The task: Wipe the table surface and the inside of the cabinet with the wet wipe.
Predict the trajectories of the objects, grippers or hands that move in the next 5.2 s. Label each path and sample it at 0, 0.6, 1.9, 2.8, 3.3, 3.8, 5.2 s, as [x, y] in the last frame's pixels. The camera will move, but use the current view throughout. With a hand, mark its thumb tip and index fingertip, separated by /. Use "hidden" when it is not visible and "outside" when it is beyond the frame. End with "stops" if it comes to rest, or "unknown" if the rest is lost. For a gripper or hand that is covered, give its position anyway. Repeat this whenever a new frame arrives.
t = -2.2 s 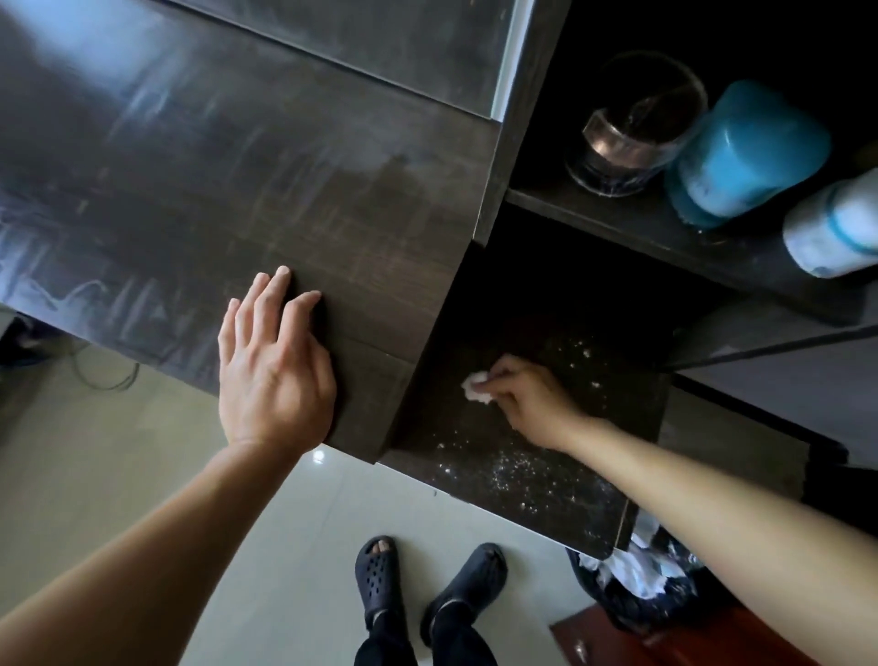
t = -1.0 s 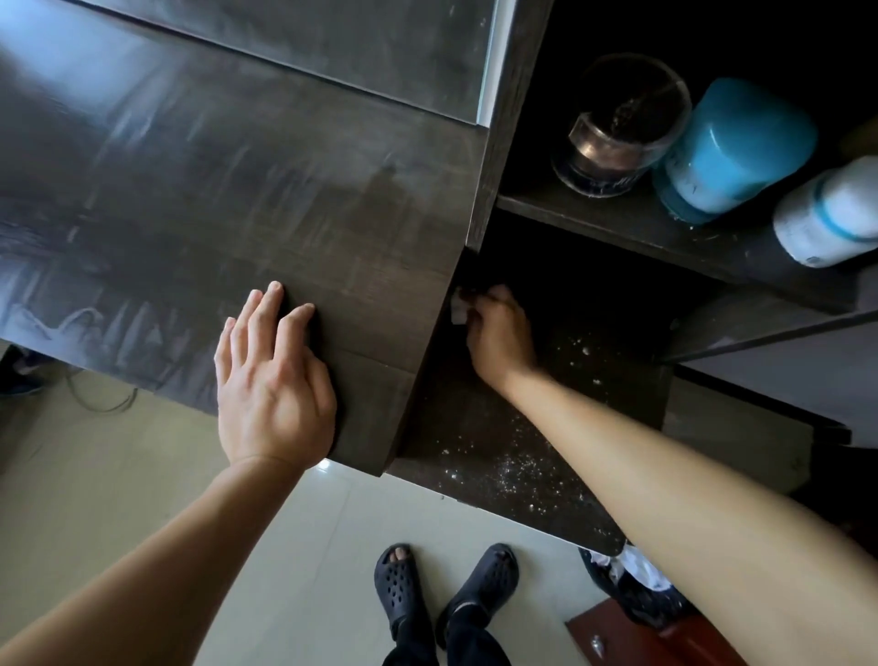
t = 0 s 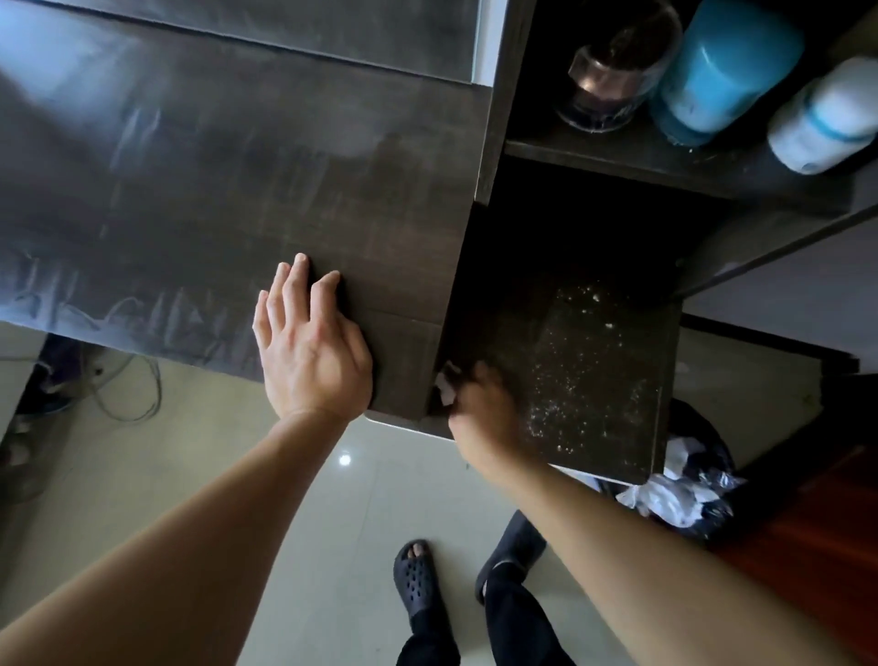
crumpled white wet wipe: [447, 384] [523, 249] [468, 403] [576, 210] [569, 293] [563, 307] [515, 467]
left hand: [334, 320]/[328, 282] [336, 318]/[330, 281] [337, 320]/[332, 283] [397, 308]/[377, 282] stops
right hand: [462, 400]/[442, 382] [531, 235]/[529, 237] [484, 414]/[458, 401] [581, 208]/[581, 205] [583, 288]/[570, 286] [580, 308]/[562, 304] [536, 467]/[524, 466]

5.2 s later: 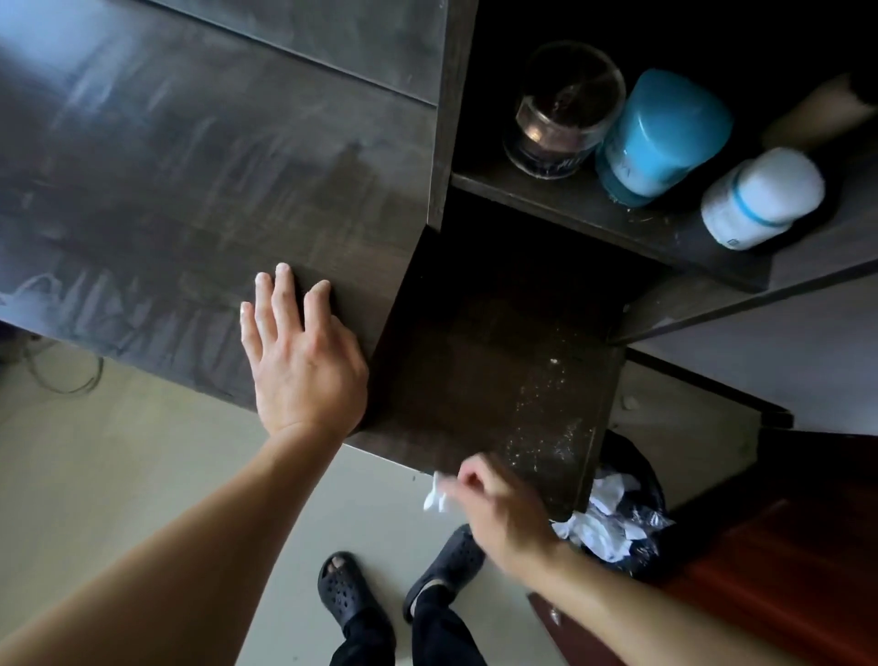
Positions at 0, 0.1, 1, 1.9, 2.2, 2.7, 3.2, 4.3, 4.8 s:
crumpled white wet wipe: [439, 493] [495, 370] [531, 342] [483, 421] [536, 246] [504, 416] [558, 348] [567, 470] [555, 510]
right hand: [459, 494]/[448, 493] [522, 384]/[498, 371] [560, 367]/[531, 342] [481, 424]/[480, 427] [541, 254]/[536, 238] [523, 422]/[492, 414] [589, 367]/[561, 343] [586, 489]/[562, 473] [572, 532]/[556, 497]

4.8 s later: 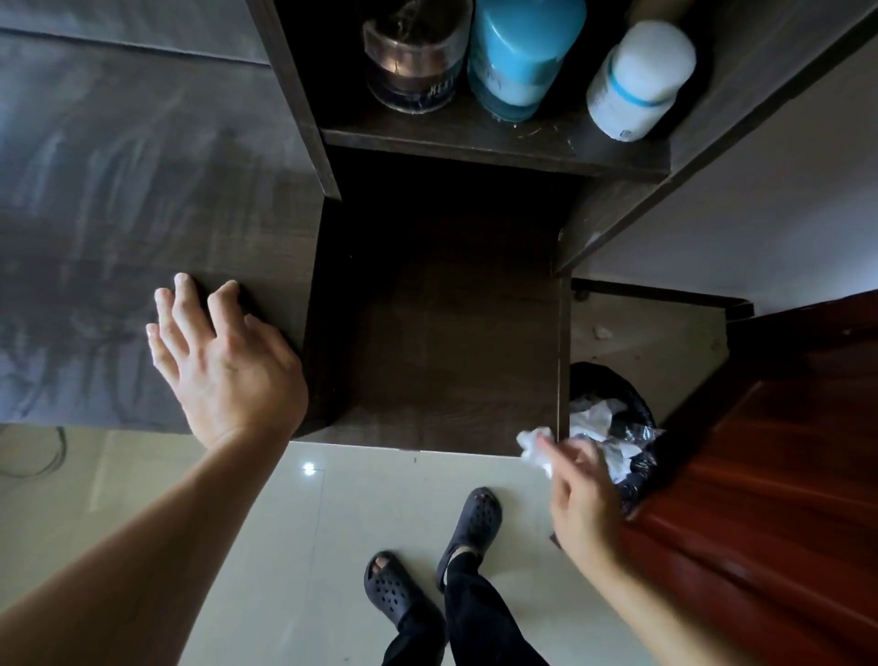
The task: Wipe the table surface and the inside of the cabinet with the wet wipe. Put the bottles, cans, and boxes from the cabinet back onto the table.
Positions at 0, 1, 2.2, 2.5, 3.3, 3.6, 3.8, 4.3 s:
crumpled white wet wipe: [536, 448] [534, 531] hidden hidden hidden hidden hidden hidden
round jar with rose-gold lid: [414, 51] [414, 51] [414, 51] [414, 51] [414, 51] [438, 35] [431, 64] [349, 269]
teal jar: [524, 55] [524, 55] [524, 55] [524, 55] [510, 51] [589, 206] [623, 297] [579, 353]
left hand: [245, 322]/[227, 292] [256, 327]/[246, 293] [601, 379]/[608, 375] [546, 261]/[553, 247] [348, 56]/[379, 20] [449, 57]/outside [457, 79]/[458, 0] [368, 313]/[355, 191]
right hand: [557, 463]/[535, 435] [548, 530]/[542, 523] [672, 434]/[666, 415] [679, 372]/[664, 338] [486, 87]/outside [555, 236]/[603, 120] [594, 322]/[643, 228] [556, 409]/[572, 275]

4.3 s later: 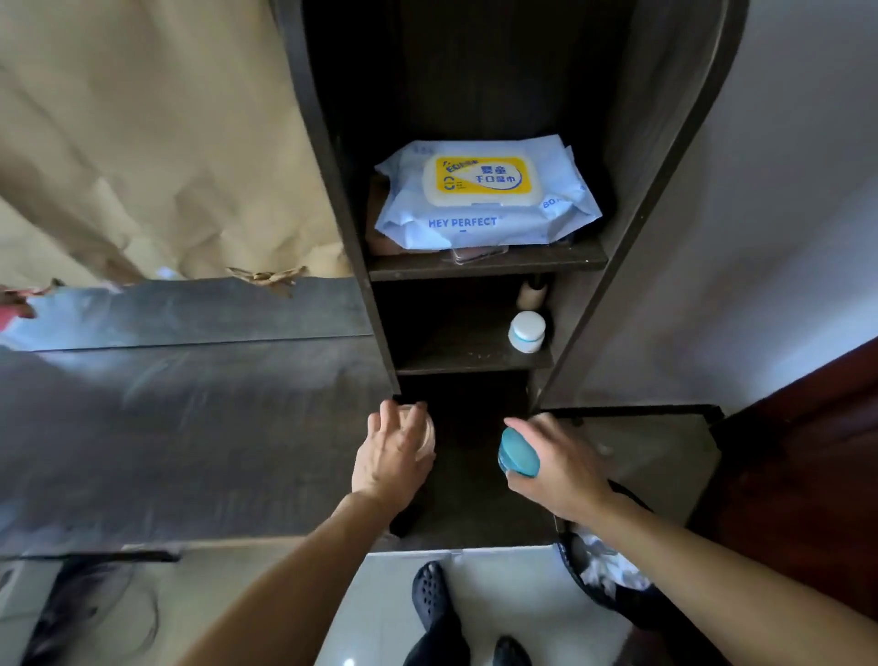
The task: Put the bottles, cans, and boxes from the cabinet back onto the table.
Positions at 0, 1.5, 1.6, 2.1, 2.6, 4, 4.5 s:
round jar with rose-gold lid: [416, 431] outside outside outside [14, 367] hidden hidden
teal jar: [519, 453] [15, 431] [9, 413] [34, 365] [44, 359] hidden hidden
left hand: [429, 449]/[419, 402] outside outside outside outside [398, 418]/[412, 408] [426, 388]/[431, 378]
right hand: [510, 477]/[506, 421] outside outside [9, 380]/[24, 341] [23, 377]/[45, 333] [484, 443]/[506, 424] [506, 353]/[517, 310]

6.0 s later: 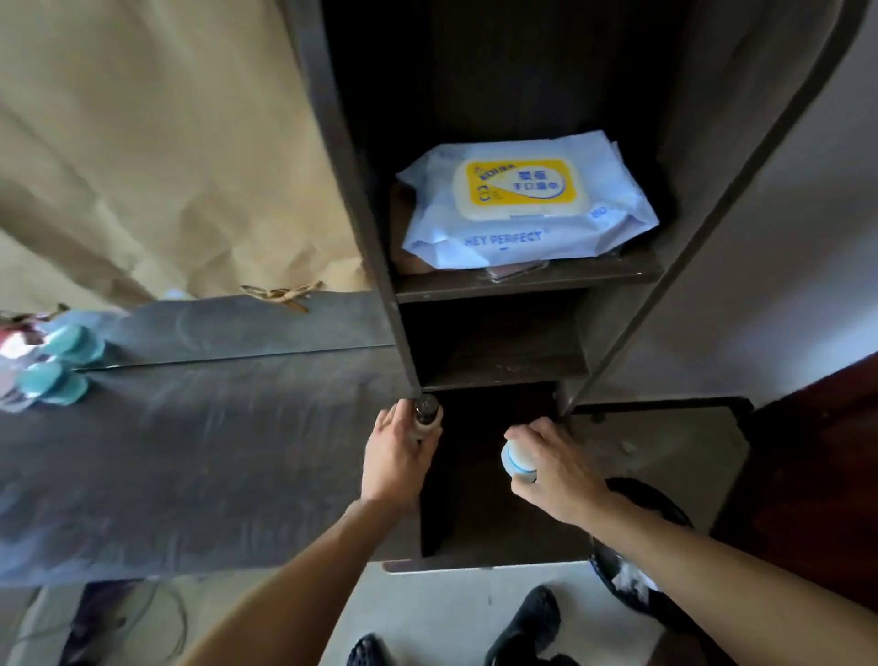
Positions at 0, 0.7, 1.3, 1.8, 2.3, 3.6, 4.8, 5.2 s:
small white jar with blue ring: [519, 460] [182, 471] [147, 388] [139, 377] stops
beige foundation bottle with black cap: [427, 416] [25, 508] [49, 395] [91, 373] stops
blue wet wipes pack with yellow label: [524, 198] [524, 198] [524, 198] [524, 198] [524, 198] [524, 198] [472, 333] [364, 533]
left hand: [436, 425]/[418, 423] [55, 508]/[14, 524] [63, 387]/[58, 402] [97, 369]/[89, 376] [80, 411]/[83, 408] [416, 323]/[421, 306] [359, 331]/[366, 320] [312, 551]/[313, 543]
right hand: [518, 483]/[510, 438] [190, 488]/[177, 448] [147, 400]/[144, 371] [131, 396]/[145, 361] [161, 414]/[183, 382] [562, 182]/[625, 133] [592, 241]/[595, 290] [423, 456]/[434, 482]

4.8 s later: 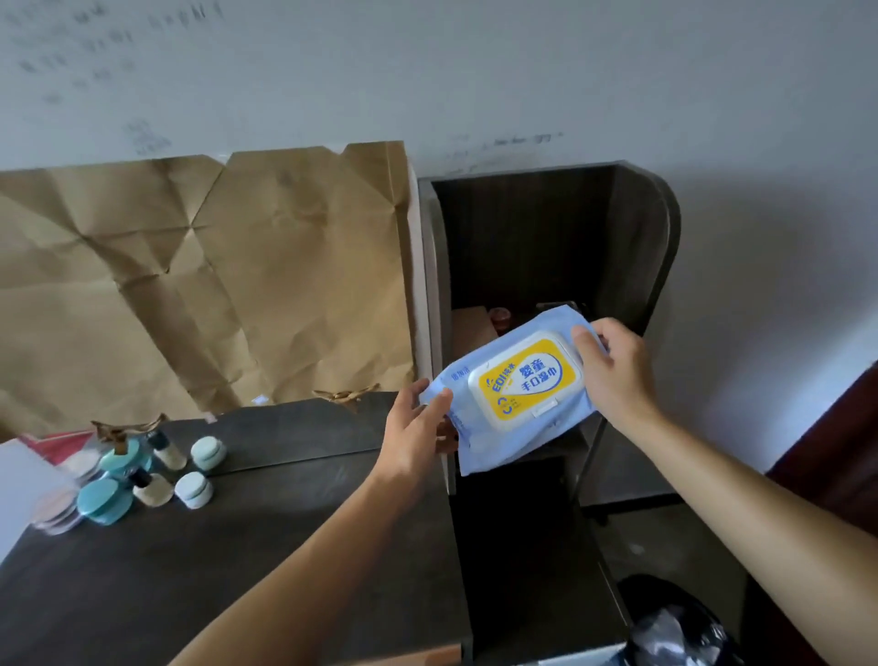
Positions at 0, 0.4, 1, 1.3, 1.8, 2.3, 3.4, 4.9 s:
blue wet wipes pack with yellow label: [519, 389] [438, 582] [414, 567] stops
flat pink box: [471, 330] [471, 330] [471, 330] [471, 330] [471, 330] [471, 330] [502, 363] [215, 493]
clear square blush compact: hidden [526, 346] [526, 346] [526, 346] [526, 346] [523, 353] [563, 340] [300, 495]
left hand: [447, 393]/[444, 391] [392, 605]/[388, 604] [387, 604]/[384, 624] [383, 594]/[375, 604] [450, 425]/[451, 421] [491, 375]/[490, 368] [496, 396]/[499, 395] [223, 524]/[224, 517]
right hand: [579, 330]/[586, 357] [474, 513]/[487, 532] [431, 512]/[431, 488] [433, 522]/[436, 494] [500, 408]/[499, 397] [525, 377]/[512, 329] [560, 367]/[552, 313] [283, 517]/[298, 481]

